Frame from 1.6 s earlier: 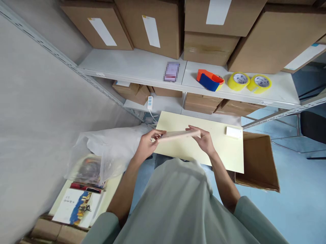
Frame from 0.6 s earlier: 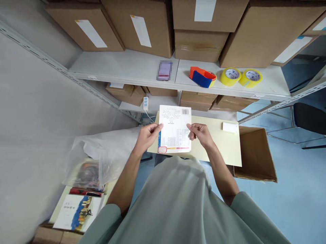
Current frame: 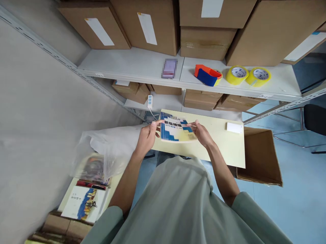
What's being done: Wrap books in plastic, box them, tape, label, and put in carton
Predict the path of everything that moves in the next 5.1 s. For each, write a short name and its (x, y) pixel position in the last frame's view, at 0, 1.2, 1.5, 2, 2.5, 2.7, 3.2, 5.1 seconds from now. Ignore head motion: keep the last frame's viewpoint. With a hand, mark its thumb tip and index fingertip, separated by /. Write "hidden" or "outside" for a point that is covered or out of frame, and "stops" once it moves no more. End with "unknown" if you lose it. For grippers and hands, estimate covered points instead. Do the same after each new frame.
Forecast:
blue and white book: (176, 128) (175, 138) (170, 123) stops
translucent plastic wrapping sheet: hidden hidden hidden hidden hidden (105, 151) (55, 174) (201, 134)
left hand: (158, 122)/(165, 124) (169, 137)/(168, 136) (158, 124)/(159, 124) (120, 151)/(125, 147) (106, 150)/(99, 146) (105, 149)/(106, 148) (53, 166)/(58, 169) (191, 135)/(187, 124)
right hand: (193, 122)/(188, 127) (181, 136)/(181, 136) (177, 125)/(180, 125) (144, 141)/(151, 139) (86, 154)/(97, 151) (73, 157)/(86, 153) (43, 182)/(49, 163) (225, 133)/(230, 138)

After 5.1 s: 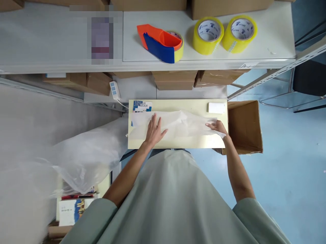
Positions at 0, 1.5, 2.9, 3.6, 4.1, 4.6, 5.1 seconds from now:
translucent plastic wrapping sheet: (178, 126) (184, 131) (181, 139) (181, 129) (188, 130) stops
left hand: (167, 129)/(161, 117) (173, 141)/(171, 124) (159, 137)/(156, 140) (155, 122)/(155, 120) (173, 130)/(171, 120) (168, 135)/(162, 123) (164, 132)/(159, 122)
right hand: (204, 122)/(210, 125) (191, 138)/(195, 127) (202, 139)/(203, 142) (205, 122)/(206, 121) (179, 128)/(180, 120) (190, 133)/(196, 124) (181, 131)/(186, 122)

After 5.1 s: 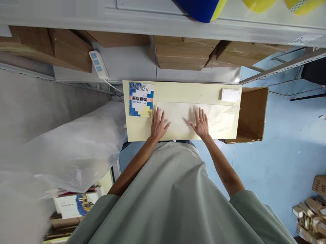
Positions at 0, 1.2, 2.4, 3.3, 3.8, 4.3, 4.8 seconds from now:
blue and white book: (141, 100) (161, 107) (180, 117) (180, 118) (181, 116) (181, 116) (192, 114)
translucent plastic wrapping sheet: (191, 119) (194, 118) (194, 118) (196, 118) (202, 118) (201, 119) (208, 117)
left hand: (170, 123)/(164, 110) (153, 116)/(151, 118) (169, 122)/(167, 122) (163, 121)/(160, 124) (180, 125)/(181, 123) (174, 124)/(172, 124) (192, 128)/(189, 128)
right hand: (189, 122)/(195, 110) (172, 115)/(170, 114) (188, 124)/(189, 124) (189, 124)/(190, 125) (186, 119)/(187, 114) (182, 126)/(181, 120) (188, 121)/(189, 124)

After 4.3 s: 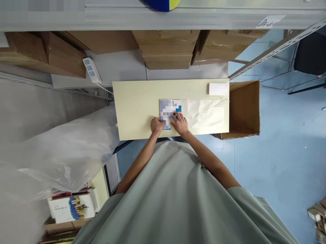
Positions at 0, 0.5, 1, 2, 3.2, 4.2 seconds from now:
blue and white book: (171, 113) (179, 109) (189, 114) (160, 118) (178, 113) (130, 101)
translucent plastic wrapping sheet: (193, 115) (199, 112) (198, 115) (170, 116) (179, 113) (130, 101)
left hand: (164, 121)/(162, 121) (181, 123)/(177, 123) (180, 119)/(179, 115) (154, 121)/(152, 120) (173, 122)/(170, 117) (130, 115)/(128, 109)
right hand: (172, 123)/(171, 117) (175, 115)/(178, 119) (195, 114)/(197, 117) (170, 121)/(169, 114) (188, 118)/(187, 112) (139, 112)/(140, 106)

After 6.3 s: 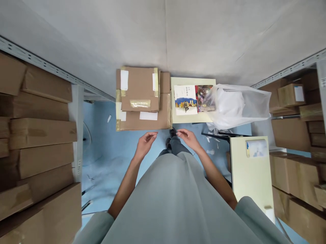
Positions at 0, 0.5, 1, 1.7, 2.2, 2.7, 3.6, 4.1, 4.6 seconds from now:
small cardboard box with white labels: (139, 89) (139, 89) (140, 92) (117, 72) (178, 120) (242, 180) (272, 192) (279, 191) (274, 191)
left hand: (157, 134)/(156, 135) (144, 114)/(142, 99) (141, 112)/(146, 100) (89, 80)/(94, 84) (154, 113)/(157, 105) (251, 181)/(242, 163) (276, 181)/(274, 177) (295, 180)/(279, 175) (287, 188)/(273, 177)
right hand: (177, 133)/(176, 132) (170, 113)/(168, 114) (164, 110)/(163, 110) (151, 131)/(154, 130) (209, 156)/(212, 144) (258, 217)/(252, 207) (273, 213)/(271, 209) (295, 217)/(286, 206) (297, 217)/(288, 205)

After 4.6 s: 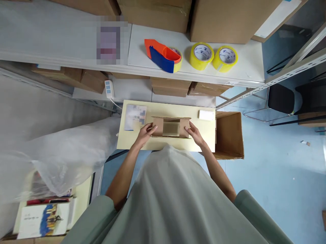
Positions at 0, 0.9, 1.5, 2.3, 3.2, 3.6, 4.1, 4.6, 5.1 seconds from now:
small cardboard box with white labels: (171, 127) (169, 123) (168, 126) (169, 128) (168, 128) (168, 127) (166, 129) stops
orange and blue tape dispenser: (164, 56) (164, 56) (164, 56) (164, 56) (164, 56) (164, 56) (164, 56) (160, 55) (158, 74)
left hand: (158, 126)/(157, 124) (157, 132)/(154, 118) (157, 130)/(151, 114) (155, 127)/(157, 124) (154, 126)/(156, 125) (154, 126)/(155, 125) (153, 121)/(154, 120) (141, 82)/(145, 82) (115, 95)/(119, 89)
right hand: (186, 127)/(184, 118) (185, 123)/(184, 121) (182, 131)/(186, 122) (184, 128)/(184, 126) (182, 126)/(182, 125) (182, 126)/(182, 125) (182, 123)/(183, 122) (156, 61)/(165, 53) (152, 85)/(163, 72)

